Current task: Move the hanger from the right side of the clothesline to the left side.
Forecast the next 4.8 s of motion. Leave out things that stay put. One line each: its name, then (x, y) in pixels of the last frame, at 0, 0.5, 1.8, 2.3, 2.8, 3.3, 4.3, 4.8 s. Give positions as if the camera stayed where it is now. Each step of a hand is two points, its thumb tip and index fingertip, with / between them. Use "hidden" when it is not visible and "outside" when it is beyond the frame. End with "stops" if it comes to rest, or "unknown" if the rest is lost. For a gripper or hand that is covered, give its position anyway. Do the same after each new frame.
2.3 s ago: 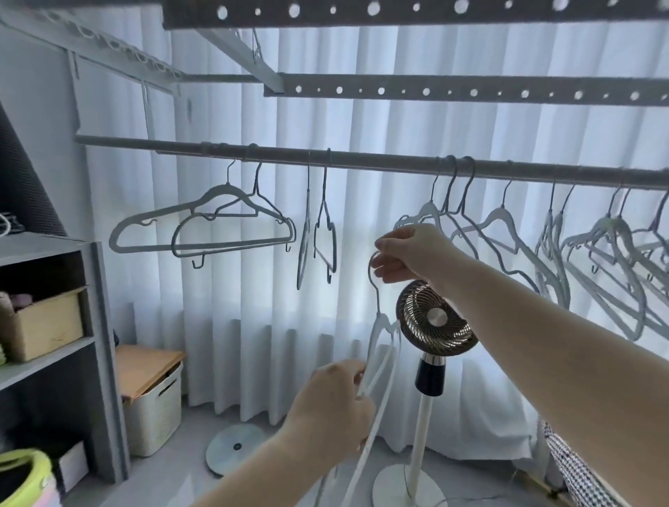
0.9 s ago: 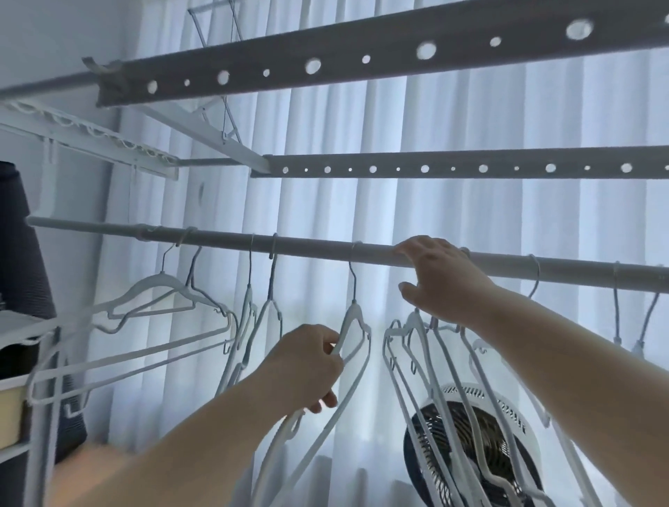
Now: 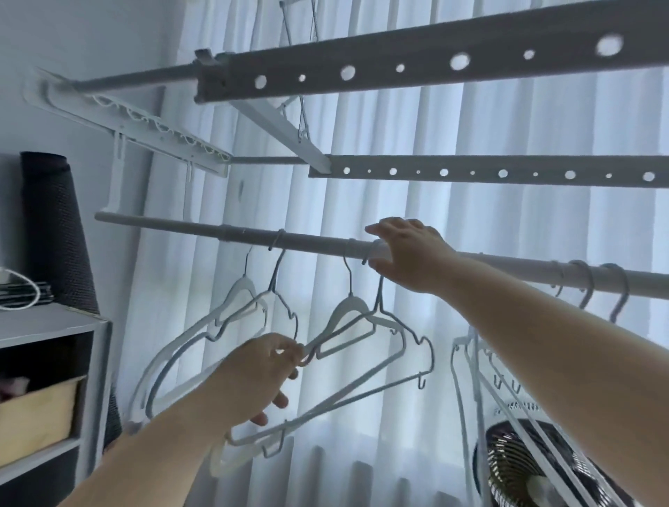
thin dark gray hanger: (361, 366) (352, 375) (354, 394) (380, 366) (390, 374) (364, 471) hidden outside
white plastic hanger: (319, 361) (293, 360) (311, 374) (307, 396) stops
left hand: (303, 339)/(305, 350) (284, 324)/(272, 367) (392, 331)/(363, 302) (358, 344)/(370, 336) (366, 349)/(376, 351) (279, 458)/(296, 476) unknown
right hand: (367, 253)/(361, 220) (380, 253)/(377, 241) (410, 273)/(406, 232) (439, 273)/(432, 244) (441, 275)/(432, 239) (391, 336)/(371, 322) outside (383, 417)/(339, 442)

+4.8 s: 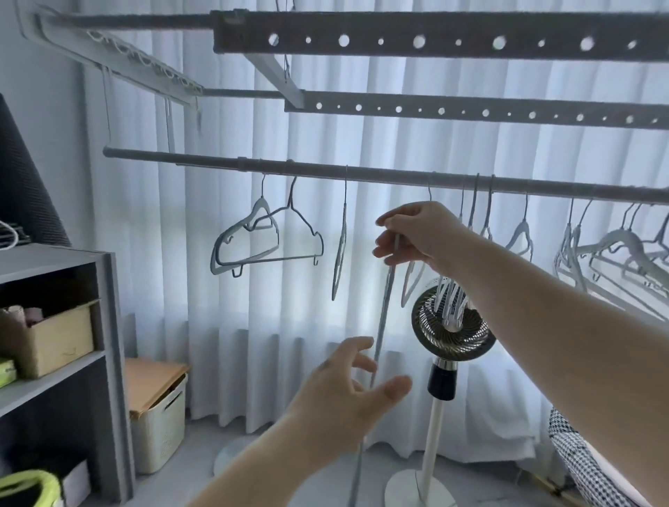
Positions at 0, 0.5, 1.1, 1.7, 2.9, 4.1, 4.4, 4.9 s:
thin dark gray hanger: (378, 345) (377, 291) (393, 253) (390, 257) (381, 252) stops
thin dark gray hanger: (277, 238) (277, 238) (277, 238) (277, 238) (271, 227) (260, 293) (255, 324) (202, 367)
left hand: (414, 367)/(379, 328) (366, 309)/(374, 290) (397, 229)/(401, 219) (396, 236)/(402, 232) (254, 235)/(256, 217) (222, 271)/(232, 273) (177, 297)/(185, 288) (140, 352)/(148, 329)
right hand: (387, 226)/(376, 228) (385, 191)/(383, 192) (418, 184)/(409, 161) (420, 190)/(408, 171) (329, 180)/(330, 160) (294, 228)/(280, 216) (280, 252)/(279, 257) (216, 264)/(205, 264)

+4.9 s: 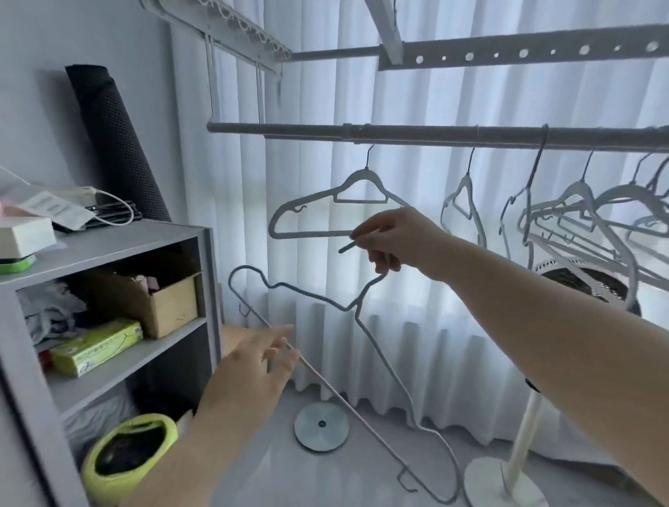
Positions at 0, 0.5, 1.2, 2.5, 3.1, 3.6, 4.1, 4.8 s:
thin dark gray hanger: (350, 355) (368, 363) (399, 233) (407, 225) stops
white plastic hanger: (345, 207) (345, 207) (345, 207) (344, 209) (363, 227) (373, 273) (351, 305) (330, 288)
left hand: (295, 336)/(294, 312) (375, 389)/(383, 367) (409, 198)/(419, 201) (327, 198)/(332, 210) (343, 212)/(348, 224) (312, 259)/(318, 261) (326, 274)/(313, 257) (303, 289)/(307, 306)
right hand: (358, 244)/(353, 245) (384, 217)/(386, 223) (477, 158)/(470, 142) (421, 140)/(419, 124) (422, 143)/(415, 116) (384, 199)/(386, 209) (348, 199)/(339, 193) (337, 182)/(332, 179)

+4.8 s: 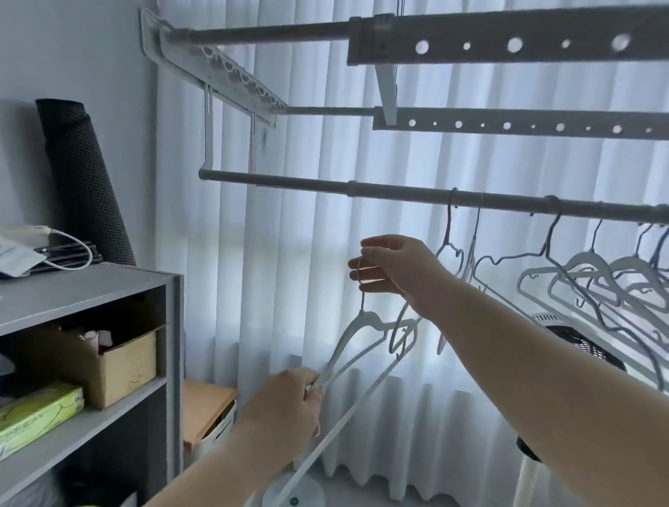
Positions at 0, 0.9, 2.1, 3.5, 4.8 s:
thin dark gray hanger: (423, 298) (423, 298) (423, 298) (371, 277) (394, 291)
white plastic hanger: (350, 376) (365, 274) (344, 271) (337, 275) (337, 275)
left hand: (317, 377)/(323, 401) (364, 252)/(368, 262) (378, 231)/(363, 225) (350, 282)/(354, 298) (489, 320)/(473, 290)
right hand: (359, 250)/(354, 246) (452, 210)/(445, 186) (450, 208)/(452, 173) (464, 214)/(457, 180) (484, 209)/(473, 182)

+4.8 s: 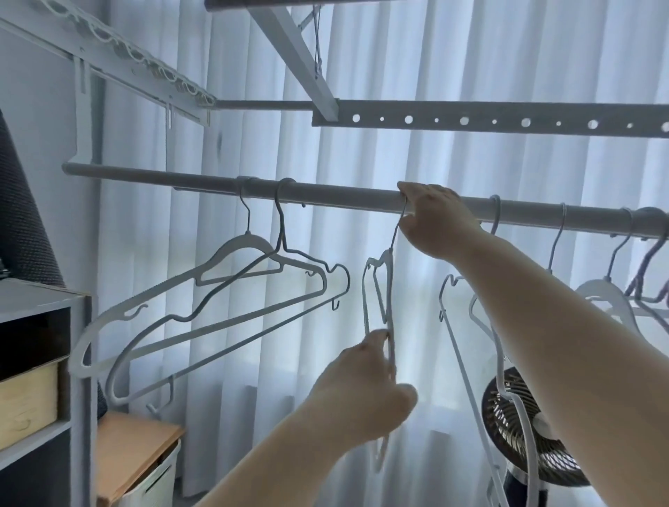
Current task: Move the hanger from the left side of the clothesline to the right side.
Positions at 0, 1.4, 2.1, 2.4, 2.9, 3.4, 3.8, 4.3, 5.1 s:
white plastic hanger: hidden hidden (576, 353) (596, 365) (616, 374) (571, 358) (477, 348) (422, 335) (439, 340)
thin dark gray hanger: (491, 376) (491, 376) (491, 376) (491, 376) (490, 360) (472, 356) (384, 317) (351, 333) (365, 335)
white plastic hanger: (382, 329) (310, 306) (310, 313) stops
left hand: (400, 377)/(390, 326) (276, 320)/(277, 294) (409, 465)/(408, 420) outside/(476, 442) (513, 403)/(476, 357) (476, 372)/(497, 377) (372, 352)/(397, 356) (335, 344)/(356, 349) (349, 331)/(361, 333)
right hand: (408, 212)/(398, 178) (398, 217)/(395, 176) (649, 433)/(653, 385) (647, 445)/(650, 394) (591, 397)/(586, 359) (541, 326)/(526, 303) (464, 317)/(457, 295) (417, 312)/(413, 288) (428, 310)/(425, 290)

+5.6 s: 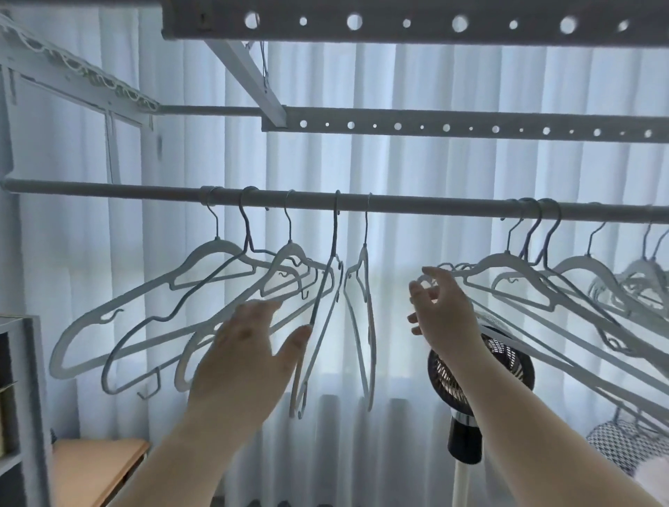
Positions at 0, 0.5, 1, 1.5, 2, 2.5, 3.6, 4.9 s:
white plastic hanger: (362, 308) (362, 308) (362, 308) (362, 308) (362, 308) (362, 308) (392, 304) (431, 295)
thin dark gray hanger: (319, 324) (319, 324) (319, 324) (319, 324) (319, 324) (319, 324) (338, 298) (330, 321)
white plastic hanger: (533, 314) (533, 314) (554, 323) (515, 329) (441, 322) (438, 322) (430, 324) (458, 319)
thin dark gray hanger: (559, 324) (559, 324) (586, 332) (588, 332) (557, 335) (546, 331) (507, 325) (514, 329)
left hand: (302, 310)/(282, 280) (465, 302)/(493, 315) (578, 297)/(546, 297) (532, 301)/(535, 301) (452, 295)/(468, 302) (450, 288)/(464, 293) (373, 294)/(361, 280) (479, 290)/(439, 276)
right hand: (411, 279)/(415, 264) (585, 266)/(566, 263) (571, 298)/(557, 287) (568, 288)/(553, 280) (551, 290)/(538, 280) (546, 281)/(532, 270) (510, 280)/(495, 270) (513, 281)/(501, 270)

